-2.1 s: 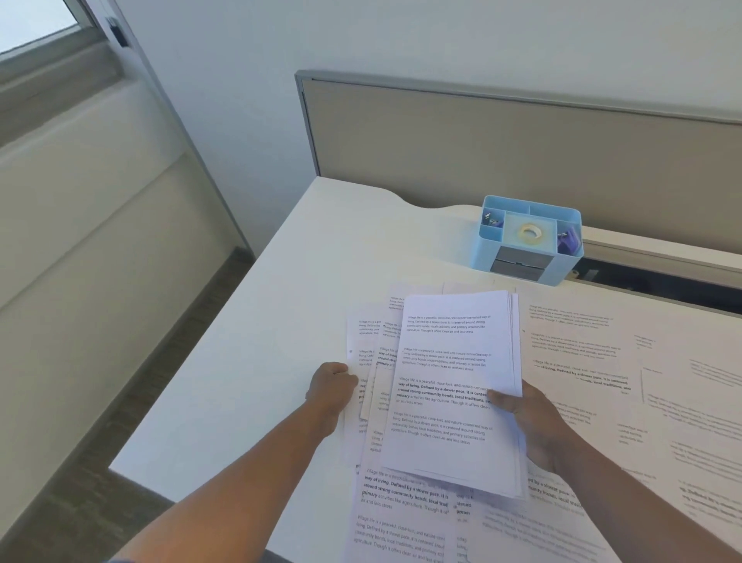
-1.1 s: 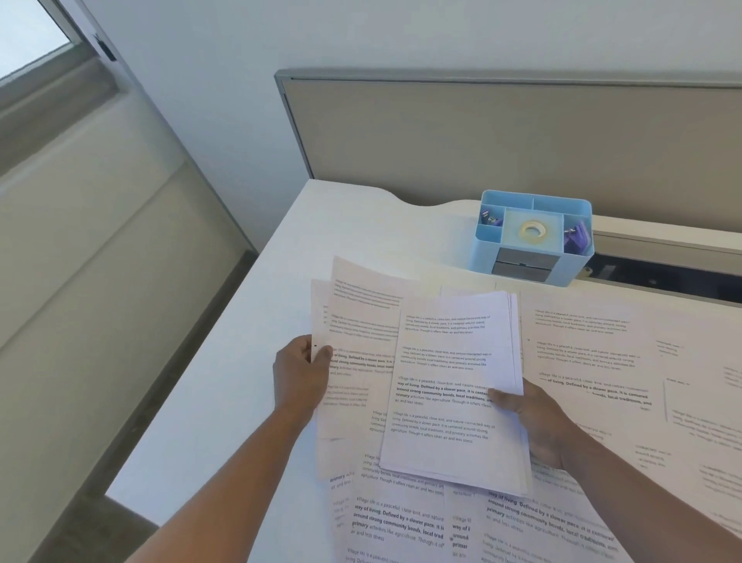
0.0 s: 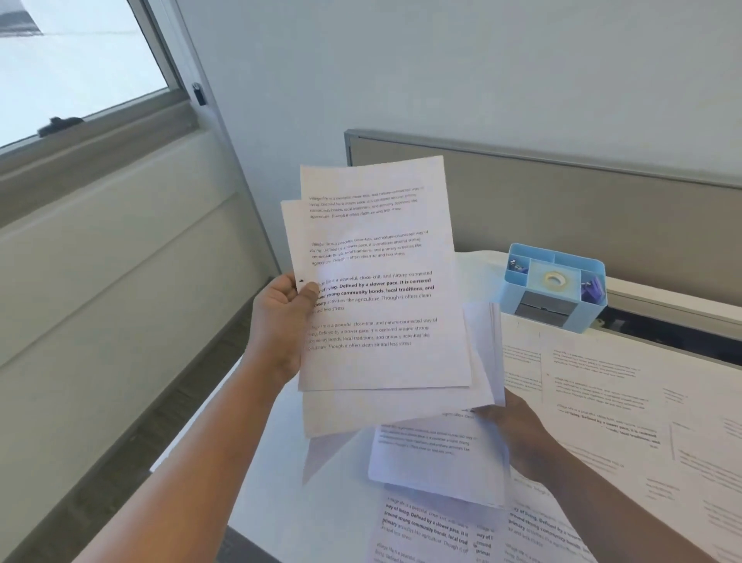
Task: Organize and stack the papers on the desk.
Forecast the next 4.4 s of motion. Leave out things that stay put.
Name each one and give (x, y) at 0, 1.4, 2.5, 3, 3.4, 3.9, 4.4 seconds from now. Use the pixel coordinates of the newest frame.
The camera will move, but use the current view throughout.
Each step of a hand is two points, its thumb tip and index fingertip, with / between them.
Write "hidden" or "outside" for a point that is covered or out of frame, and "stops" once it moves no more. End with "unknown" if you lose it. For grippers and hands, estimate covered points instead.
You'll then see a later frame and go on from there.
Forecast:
stack of printed papers: (443, 424) (428, 426) (451, 413) (410, 422) (394, 404) (386, 380) (385, 388)
few loose printed sheets: (377, 290) (390, 350) (372, 388) (395, 414) hidden hidden hidden
left hand: (314, 288)/(321, 280) (333, 351)/(342, 340) (320, 368)/(331, 366) (353, 404)/(353, 383) (349, 403)/(341, 383) (334, 392)/(342, 371) (322, 401)/(336, 372)
right hand: (471, 407)/(464, 393) (459, 391)/(439, 400) (451, 409)/(448, 397) (441, 397)/(431, 394) (424, 424)/(419, 402) (413, 420)/(409, 400) (406, 421)/(403, 397)

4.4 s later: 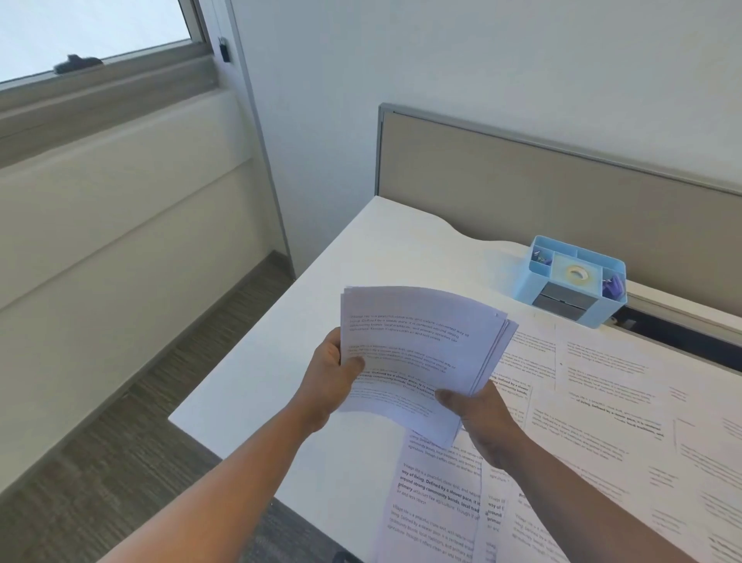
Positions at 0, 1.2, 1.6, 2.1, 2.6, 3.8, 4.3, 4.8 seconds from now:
stack of printed papers: (417, 358) (398, 326) (400, 347) (356, 357) (345, 330) (344, 348) stops
left hand: (353, 365)/(369, 338) (369, 355)/(368, 337) (357, 381)/(354, 362) (283, 361)/(271, 334) (268, 359)/(275, 339) (276, 386)/(284, 365) (285, 388)/(288, 369) (283, 394)/(284, 377)
right hand: (435, 391)/(433, 368) (451, 421)/(444, 402) (457, 400)/(452, 380) (420, 358)/(411, 346) (409, 350)/(402, 346) (406, 365)/(398, 361) (403, 373)/(393, 363) (402, 379)/(392, 368)

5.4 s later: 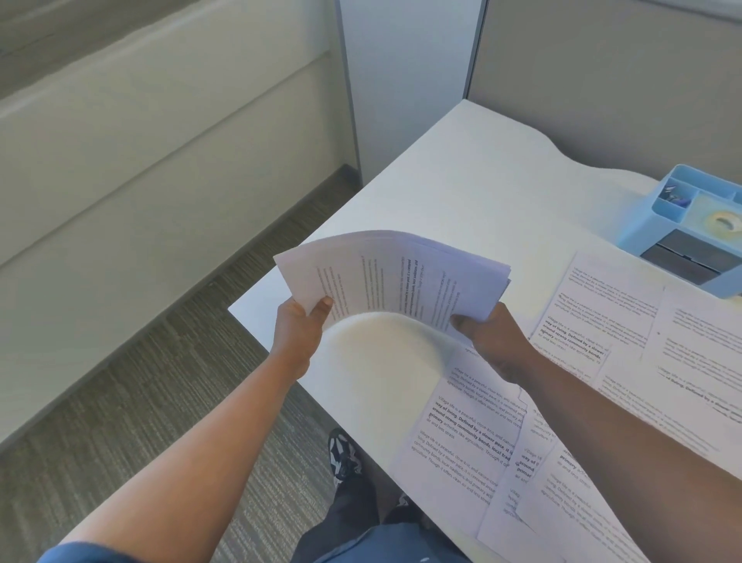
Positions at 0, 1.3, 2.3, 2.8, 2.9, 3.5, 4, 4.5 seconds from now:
stack of printed papers: (392, 279) (563, 391) outside outside outside outside outside outside
printed paper sheet: hidden hidden (646, 478) (646, 478) (646, 478) (675, 469) (724, 412) (706, 498)
left hand: (326, 300)/(326, 292) (507, 299)/(498, 306) (625, 417)/(620, 372) (604, 439)/(583, 390) (607, 438)/(584, 399) (625, 408)/(629, 413) (653, 343)/(650, 349) (638, 424)/(639, 426)
right hand: (455, 318)/(445, 308) (669, 477)/(667, 468) outside outside outside outside outside outside

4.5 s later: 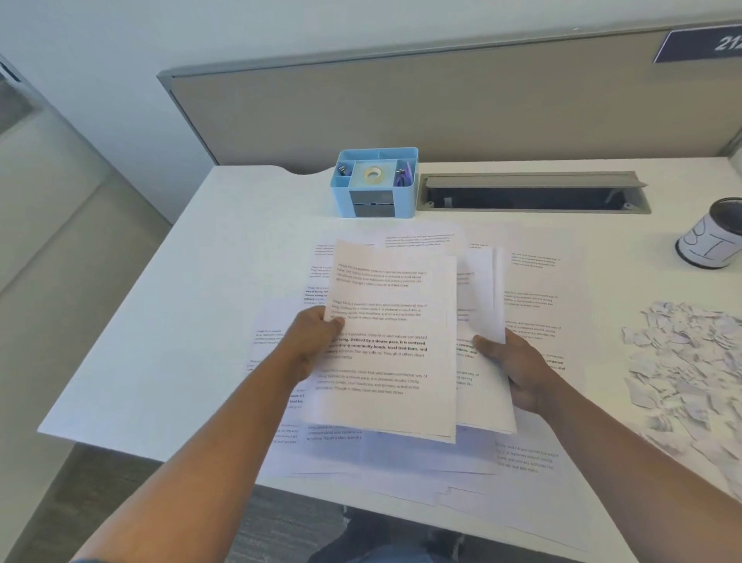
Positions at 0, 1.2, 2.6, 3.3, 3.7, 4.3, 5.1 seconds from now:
stack of printed papers: (473, 339) (468, 346) (474, 355) (452, 359) (424, 358) (396, 362) (370, 330)
printed paper sheet: (405, 390) (405, 390) (366, 317) (415, 367) (422, 362) hidden hidden
left hand: (341, 322)/(346, 323) (369, 358)/(357, 339) (317, 281)/(323, 276) (364, 341)/(364, 333) (372, 352)/(367, 330) (347, 357)/(348, 323) (264, 323)/(253, 309)
right hand: (473, 343)/(466, 332) (501, 353)/(494, 340) (505, 366)/(497, 351) (491, 338)/(479, 336) (469, 336)/(454, 338) (429, 360)/(424, 345) (391, 330)/(392, 320)

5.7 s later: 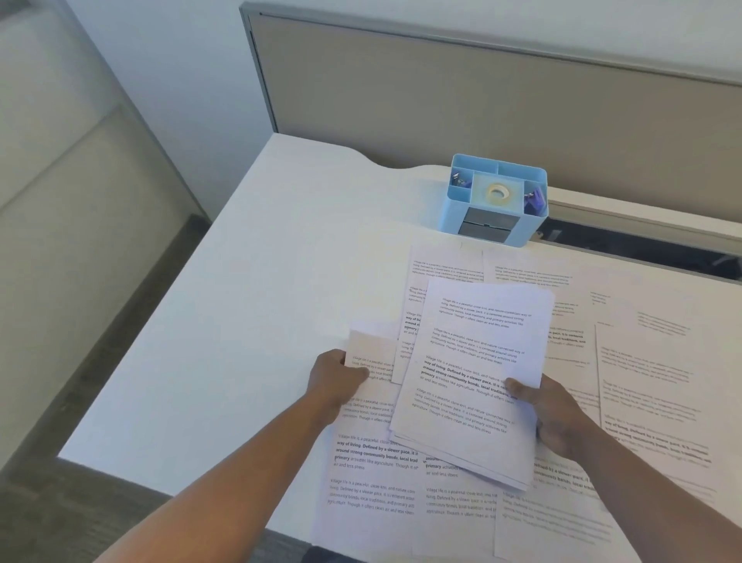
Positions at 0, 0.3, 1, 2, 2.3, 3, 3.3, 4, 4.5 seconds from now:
stack of printed papers: (475, 374) (474, 377) (473, 373) (456, 388) (442, 385) (427, 384) (328, 366) (219, 318) (213, 331)
printed paper sheet: (371, 439) (372, 446) (333, 328) (429, 387) (438, 387) hidden hidden hidden hidden
left hand: (360, 373)/(359, 369) (363, 372)/(361, 370) (324, 261)/(328, 264) (381, 315)/(380, 320) (389, 313)/(391, 314) (375, 390)/(379, 362) (291, 385)/(288, 352) (142, 357)/(143, 337) (138, 375)/(125, 364)
right hand: (504, 384)/(499, 371) (505, 385)/(500, 372) (506, 382)/(501, 366) (524, 348)/(489, 352) (485, 378)/(477, 362) (472, 368)/(456, 351) (440, 382)/(413, 372) (285, 342)/(288, 320) (287, 320)/(274, 306)

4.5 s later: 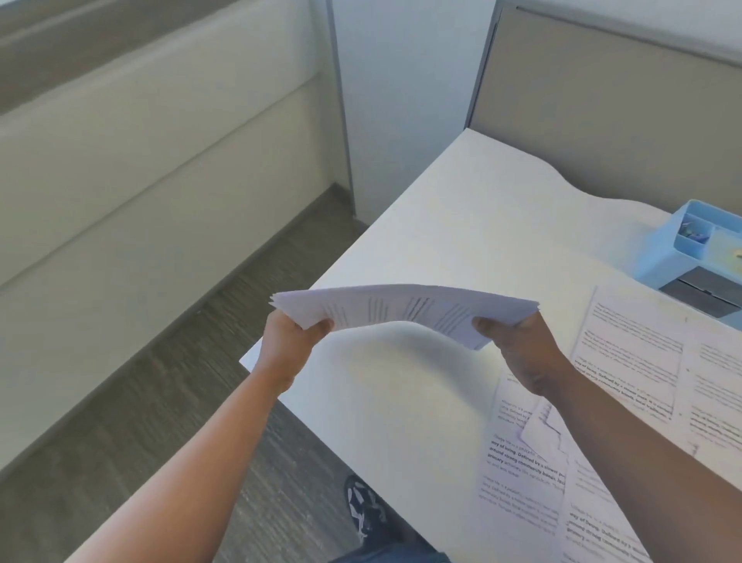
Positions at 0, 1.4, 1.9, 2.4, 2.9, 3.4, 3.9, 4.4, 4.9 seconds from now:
stack of printed papers: (403, 309) (430, 304) (627, 383) outside outside (737, 450) outside outside outside
left hand: (328, 323)/(324, 310) (348, 318)/(363, 302) (519, 369)/(537, 357) (658, 434)/(655, 404) (645, 430)/(654, 411) (651, 426)/(645, 405) outside outside/(703, 318) outside
right hand: (475, 323)/(469, 306) (496, 346)/(493, 347) (710, 456)/(709, 438) outside outside outside outside outside outside

